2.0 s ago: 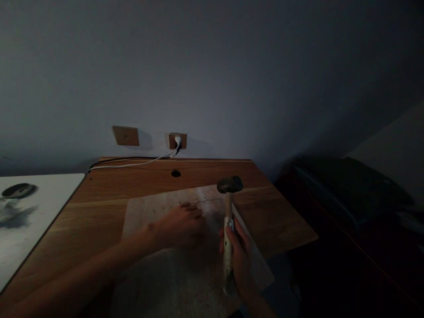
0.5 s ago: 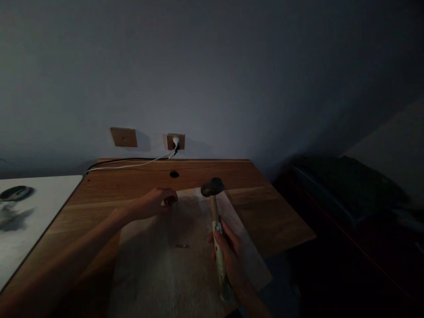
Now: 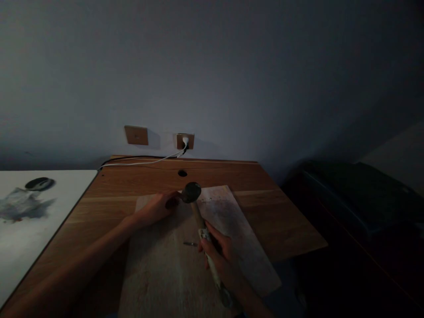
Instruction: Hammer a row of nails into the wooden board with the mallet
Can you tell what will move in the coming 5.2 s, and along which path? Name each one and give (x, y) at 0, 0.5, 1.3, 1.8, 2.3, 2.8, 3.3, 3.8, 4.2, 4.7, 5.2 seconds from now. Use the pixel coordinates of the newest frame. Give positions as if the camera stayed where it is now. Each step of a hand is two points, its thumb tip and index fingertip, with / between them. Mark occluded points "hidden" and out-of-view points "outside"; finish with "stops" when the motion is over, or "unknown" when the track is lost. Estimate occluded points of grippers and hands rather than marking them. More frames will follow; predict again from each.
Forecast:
rubber mallet with pale handle: (203, 231) (196, 235) (196, 237) (196, 237) (198, 235) (209, 229) (208, 230) (207, 229) (203, 232) (191, 236) (190, 238)
left hand: (172, 207)/(180, 201) (170, 209)/(181, 195) (169, 207)/(181, 194) (169, 207)/(181, 195) (170, 206)/(180, 198) (178, 246)/(179, 244) (164, 207)/(168, 205) (165, 207)/(170, 208) (168, 207)/(174, 208) (164, 208)/(173, 195) (162, 209)/(173, 195)
right hand: (204, 236)/(200, 220) (196, 242)/(192, 223) (195, 245)/(192, 226) (196, 244)/(192, 225) (198, 242)/(195, 224) (207, 232)/(205, 220) (206, 234)/(202, 221) (206, 234)/(202, 221) (202, 236)/(199, 221) (189, 242)/(186, 222) (188, 245)/(185, 225)

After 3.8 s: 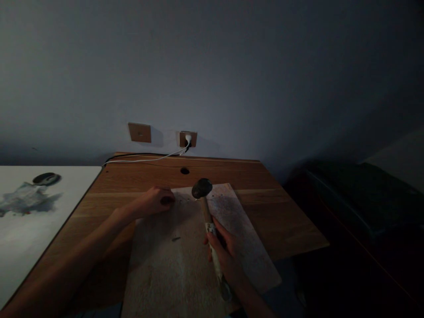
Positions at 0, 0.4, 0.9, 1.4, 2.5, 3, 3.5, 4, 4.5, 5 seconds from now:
rubber mallet with pale handle: (209, 226) (206, 228) (194, 232) (193, 234) (204, 226) (202, 228) (201, 229) (200, 229) (200, 230) (191, 235)
small metal nail: (176, 238) (176, 238) (176, 238) (176, 238) hidden (160, 198) (157, 198) (158, 198) (164, 200) (165, 202)
left hand: (168, 204)/(174, 204) (171, 203)/(177, 204) (168, 204)/(176, 192) (166, 205)/(176, 192) (169, 238)/(172, 236) (155, 207)/(161, 203) (154, 209)/(158, 206) (155, 210)/(158, 208) (161, 206)/(165, 205) (160, 208)/(165, 206)
right hand: (208, 231)/(205, 218) (205, 233)/(202, 218) (193, 238)/(189, 219) (191, 241)/(188, 221) (201, 229)/(199, 216) (199, 232)/(197, 217) (199, 233)/(196, 218) (198, 232)/(196, 217) (197, 234)/(196, 217) (189, 241)/(186, 221)

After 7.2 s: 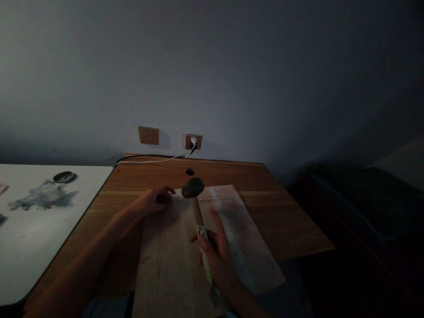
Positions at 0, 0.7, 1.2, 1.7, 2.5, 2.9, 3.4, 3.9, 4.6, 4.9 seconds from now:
rubber mallet with pale handle: (201, 231) (223, 253) (217, 247) stops
pale wooden board: (195, 246) (195, 246) (212, 241) (262, 222) (274, 217) (250, 226) (203, 236) (196, 231) (197, 234) (197, 234)
left hand: (167, 205)/(174, 196) (170, 203)/(171, 194) (136, 256)/(145, 240) (220, 227)/(221, 215) (233, 183)/(232, 179) (203, 185)/(203, 180) (175, 184)/(173, 183) (176, 195)/(176, 191) (172, 196)/(174, 192) (176, 192)/(177, 190)
right hand: (201, 234)/(206, 211) (219, 261)/(214, 244) (260, 275)/(249, 262) (300, 241)/(292, 233) (320, 235)/(318, 229) (309, 243)/(306, 234) (254, 204)/(249, 200) (224, 187)/(225, 191) (220, 191)/(219, 192) (218, 193)/(215, 194)

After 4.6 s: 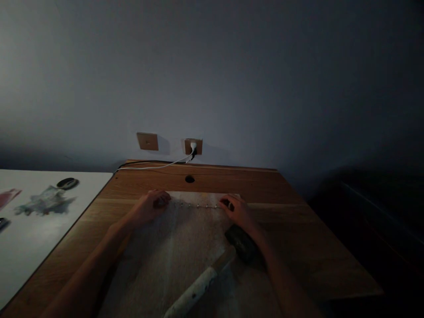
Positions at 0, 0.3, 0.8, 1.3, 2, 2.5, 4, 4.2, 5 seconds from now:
left hand: (165, 206)/(169, 202) (169, 203)/(171, 200) (174, 205)/(175, 206) (174, 193)/(173, 197) (180, 206)/(183, 208) (185, 200)/(182, 205) unknown
right hand: (220, 203)/(219, 204) (218, 205)/(215, 205) (216, 205)/(212, 205) (207, 205)/(205, 208) (199, 204)/(197, 207) (201, 204)/(195, 208) (171, 200)/(163, 199) (176, 195)/(169, 196) (237, 257)/(226, 245)

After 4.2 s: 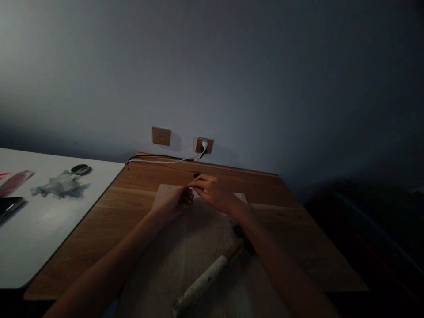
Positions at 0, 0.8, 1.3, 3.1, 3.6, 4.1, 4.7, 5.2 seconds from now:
pale wooden board: (199, 245) (199, 245) (199, 245) (155, 233) (155, 233) (176, 230) (206, 250) (203, 249)
left hand: (191, 187)/(189, 192) (209, 232)/(218, 223) (164, 262)/(177, 247) (57, 266)/(75, 236) (58, 262)/(76, 243) unknown
right hand: (193, 189)/(186, 188) (247, 248)/(238, 237) (243, 241)/(231, 239) (216, 250)/(214, 234) (213, 253)/(211, 236) (232, 245)/(229, 230) (276, 254)/(273, 241) (228, 258)/(223, 242)

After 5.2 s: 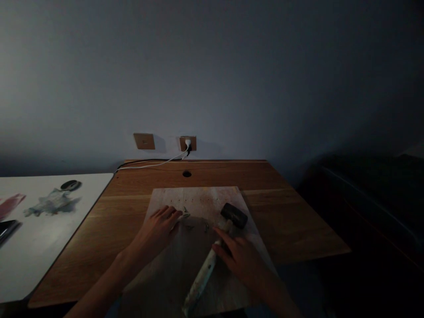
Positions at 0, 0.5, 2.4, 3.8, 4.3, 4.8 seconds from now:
rubber mallet with pale handle: (215, 250) (237, 248) (265, 246) (250, 226) (246, 227) (244, 229)
left hand: (176, 222)/(182, 218) (180, 212)/(185, 212) (222, 203)/(228, 204) (222, 198)/(227, 197) (223, 200)/(228, 193) (222, 200)/(229, 192)
right hand: (214, 244)/(211, 231) (240, 244)/(235, 229) (262, 253)/(252, 245) (244, 229)/(245, 222) (241, 233)/(243, 221) (241, 235)/(243, 221)

